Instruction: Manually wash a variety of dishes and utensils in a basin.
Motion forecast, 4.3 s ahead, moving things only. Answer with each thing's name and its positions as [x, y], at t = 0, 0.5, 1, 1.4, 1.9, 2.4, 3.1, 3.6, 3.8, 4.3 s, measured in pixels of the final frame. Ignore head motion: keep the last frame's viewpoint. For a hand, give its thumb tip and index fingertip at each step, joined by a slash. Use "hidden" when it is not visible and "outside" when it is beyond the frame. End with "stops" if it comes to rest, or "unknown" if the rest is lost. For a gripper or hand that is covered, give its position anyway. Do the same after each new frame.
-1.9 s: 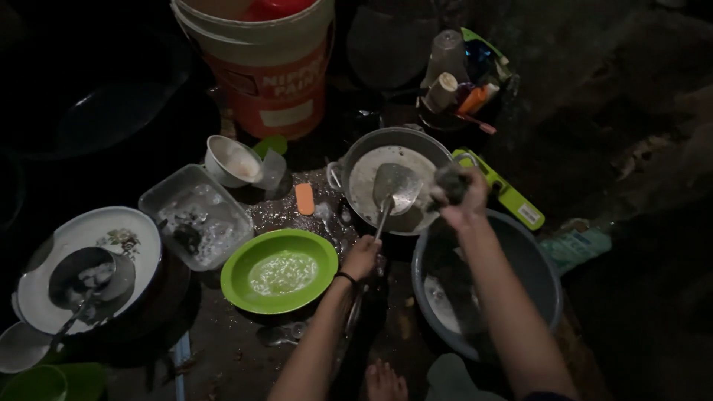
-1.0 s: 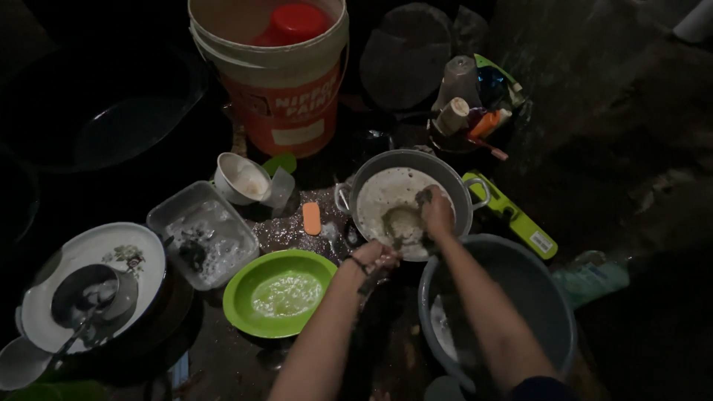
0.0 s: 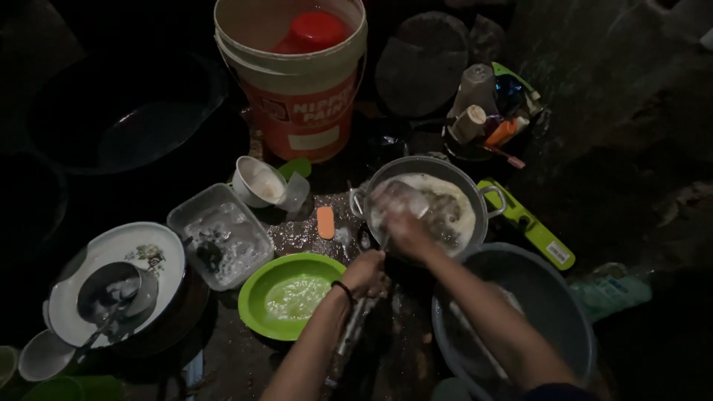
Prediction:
long-handled metal spatula: [375, 267] [381, 278] [371, 256] [365, 265] [303, 197] [203, 237] [181, 237] [191, 227] stops
dark scrubbing sponge: [391, 212] [418, 198] [390, 189] [374, 195] [330, 220] [301, 248] [286, 212] [316, 197] [352, 186] [501, 235]
green oval bowl: [295, 295] [295, 295] [295, 295] [295, 295] [295, 295] [295, 295] [301, 285] [306, 269] [295, 255] [404, 198]
left hand: [381, 253]/[383, 264] [391, 246]/[398, 255] [382, 237]/[382, 247] [376, 249]/[374, 259] [300, 182]/[311, 188] [173, 218]/[190, 218] [271, 281]/[240, 287] [286, 283]/[281, 272] [283, 272]/[263, 254] [362, 226]/[341, 195]
right hand: [392, 216]/[386, 206] [425, 182]/[414, 185] [388, 179]/[382, 179] [373, 185]/[374, 188] [325, 217]/[326, 216] [287, 259]/[293, 246] [271, 207]/[275, 205] [304, 195]/[307, 196] [342, 176]/[342, 186] [507, 217]/[503, 222]

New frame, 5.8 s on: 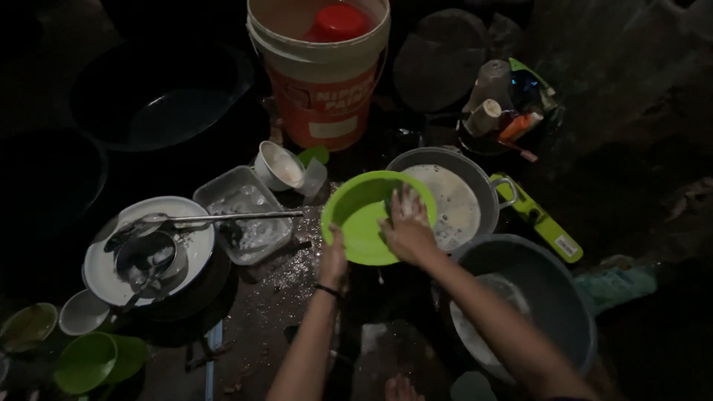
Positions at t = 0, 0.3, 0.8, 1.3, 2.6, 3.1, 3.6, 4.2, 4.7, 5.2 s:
dark scrubbing sponge: [400, 205] [367, 235] [386, 172] [324, 203] [314, 219] [336, 230] [302, 196] [299, 264] [313, 188] [287, 173]
green oval bowl: [377, 217] [374, 209] [351, 224] [345, 258] [312, 217] [306, 214] [312, 260] [251, 309] stops
left hand: [329, 223]/[355, 237] [307, 210]/[337, 206] [314, 203]/[322, 201] [316, 224]/[321, 227] [275, 204]/[295, 202] [254, 211]/[275, 207] [307, 240]/[309, 238] [294, 304]/[293, 296] [271, 237]/[264, 220] [262, 214]/[253, 201]
right hand: [378, 219]/[397, 186] [366, 248]/[359, 239] [393, 163]/[381, 166] [313, 206]/[306, 192] [309, 232]/[296, 216] [317, 254]/[311, 239] [293, 205]/[285, 190] [295, 272]/[293, 260] [301, 192]/[306, 186] [283, 177]/[287, 164]

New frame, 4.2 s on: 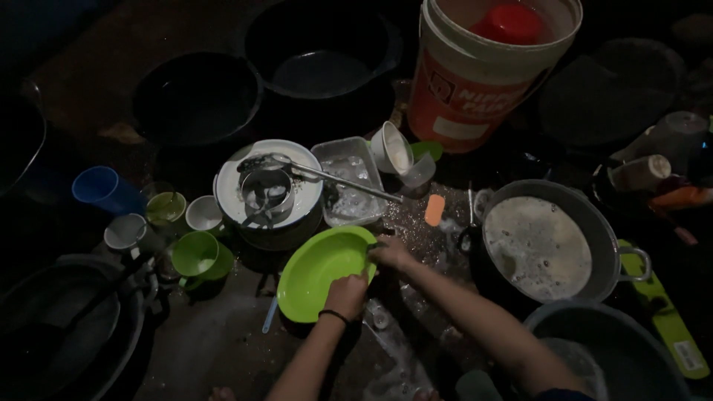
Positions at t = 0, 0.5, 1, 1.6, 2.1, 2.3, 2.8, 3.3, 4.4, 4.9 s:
dark scrubbing sponge: [375, 250] [420, 185] [398, 161] [441, 214] [564, 317] [516, 346] [504, 268] [488, 256] [534, 247] [488, 220]
small white bowl: [391, 148] [391, 148] [391, 145] [435, 171] [504, 246] [517, 262] [511, 256] [509, 257] [478, 253] [463, 244]
left hand: [362, 285]/[363, 278] [372, 219]/[372, 200] [369, 193]/[365, 178] [410, 195]/[400, 176] [471, 232]/[470, 227] [483, 241]/[490, 240] [476, 243]/[480, 226] [469, 228]/[483, 235] [444, 224]/[461, 228] [456, 242]/[458, 234]
right hand: [369, 256]/[370, 243] [407, 185]/[413, 180] [393, 164]/[401, 152] [438, 226]/[431, 200] [549, 313]/[576, 316] [510, 345]/[512, 333] [510, 293]/[490, 268] [478, 263]/[479, 241] [525, 232]/[519, 234] [485, 209]/[475, 204]

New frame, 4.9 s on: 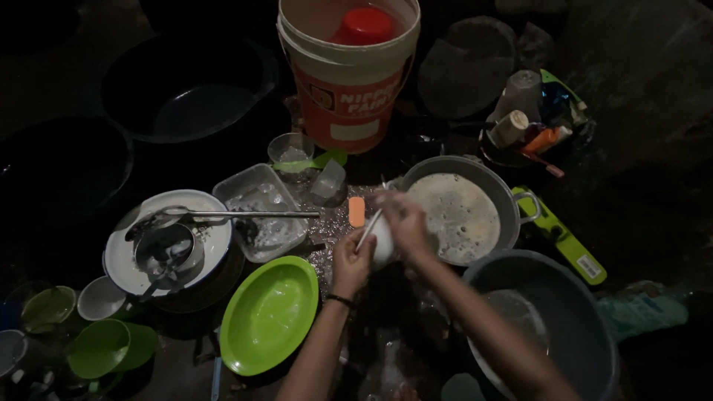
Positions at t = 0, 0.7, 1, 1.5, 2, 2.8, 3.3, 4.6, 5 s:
dark scrubbing sponge: [389, 208] [380, 229] [341, 259] [343, 240] [346, 218] [337, 224] [360, 222] [356, 221] [367, 221]
small white bowl: [375, 237] [329, 224] [293, 257] [270, 299] [267, 307] stops
clear plastic cup: [330, 182] [330, 182] [330, 182] [327, 172] [318, 196] [342, 212] [367, 229] [354, 224] [366, 218]
left hand: [372, 236]/[372, 229] [346, 251]/[349, 237] [320, 255]/[316, 259] [303, 299]/[299, 306] [298, 225]/[315, 223] [315, 209]/[343, 201] [353, 222]/[362, 211] [360, 234]/[359, 220] [366, 249]/[375, 234]
right hand: [382, 199]/[374, 197] [379, 210]/[360, 216] [330, 243]/[319, 246] [329, 198]/[327, 187] [345, 223]/[340, 211] [338, 218]/[329, 214] [349, 242]/[347, 239] [357, 230]/[352, 231] [355, 215]/[348, 209]

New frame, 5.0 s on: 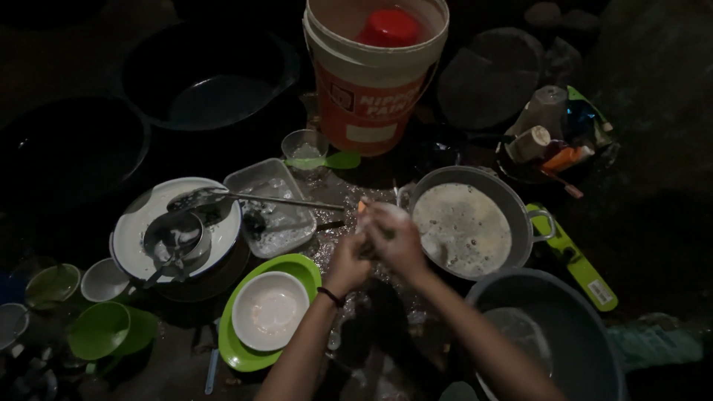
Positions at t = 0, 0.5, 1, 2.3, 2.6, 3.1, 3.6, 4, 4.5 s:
dark scrubbing sponge: [375, 231] [395, 248] [358, 249] hidden hidden hidden [364, 271] [366, 247] [380, 233]
clear plastic cup: [374, 226] [365, 219] [335, 249] [285, 294] [286, 295] [286, 299] [279, 312] stops
metal spoon: [316, 352] [316, 352] [316, 352] [316, 352] [316, 352] [317, 356] [346, 274] [356, 274] [370, 259]
left hand: [371, 257]/[381, 243] [381, 259]/[386, 237] [353, 273]/[355, 264] [299, 291]/[294, 278] [302, 293]/[298, 282] [306, 295]/[303, 284] [355, 266]/[354, 274] [364, 262]/[364, 267] [374, 260]/[379, 272]
right hand: [364, 224]/[358, 217] [390, 220]/[370, 225] [351, 232]/[337, 245] [329, 349]/[332, 325] [337, 347]/[340, 337] [331, 366]/[331, 348] [351, 283]/[353, 278] [371, 241]/[361, 234] [367, 237]/[369, 245]

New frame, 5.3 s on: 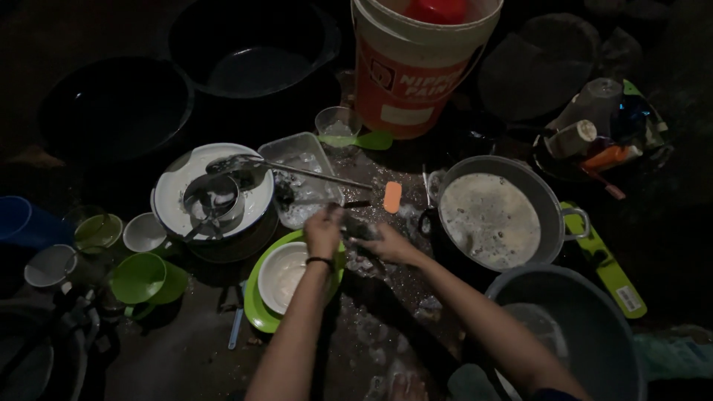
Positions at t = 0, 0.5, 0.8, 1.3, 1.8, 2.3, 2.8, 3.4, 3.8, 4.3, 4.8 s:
dark scrubbing sponge: [360, 231] [356, 267] [367, 249] [378, 227] [377, 236] [394, 215] hidden hidden hidden [490, 193] [483, 215]
metal spoon: [335, 221] [293, 288] [297, 285] [302, 279] stops
tiny clear plastic cup: [362, 263] [357, 254] [355, 249] [350, 240] [361, 237] hidden hidden hidden hidden hidden hidden
green plastic rice paddle: [356, 140] [356, 140] [356, 140] [356, 140] [356, 140] [356, 140] [356, 140] [356, 140] [402, 154] [442, 205] [448, 224]
round clear plastic tub: [338, 125] [338, 125] [338, 125] [338, 125] [338, 125] [338, 125] [338, 125] [337, 131] [372, 142] [386, 155] [386, 155]
left hand: [340, 209]/[335, 210] [281, 242]/[278, 244] [324, 235]/[317, 231] [341, 221]/[355, 216] [352, 222]/[369, 227] [355, 206]/[363, 208] [347, 175]/[351, 170] [343, 166]/[339, 153] [376, 175]/[372, 164] [444, 217]/[444, 222] [450, 221]/[455, 237]
right hand: [353, 241]/[356, 242] [370, 267]/[356, 257] [375, 258]/[365, 239] [375, 220]/[373, 217] [364, 247]/[371, 230] [383, 215]/[385, 214] [376, 152]/[384, 132] [384, 171]/[386, 170] [412, 170]/[410, 160] [499, 182]/[494, 173] [467, 223]/[484, 205]

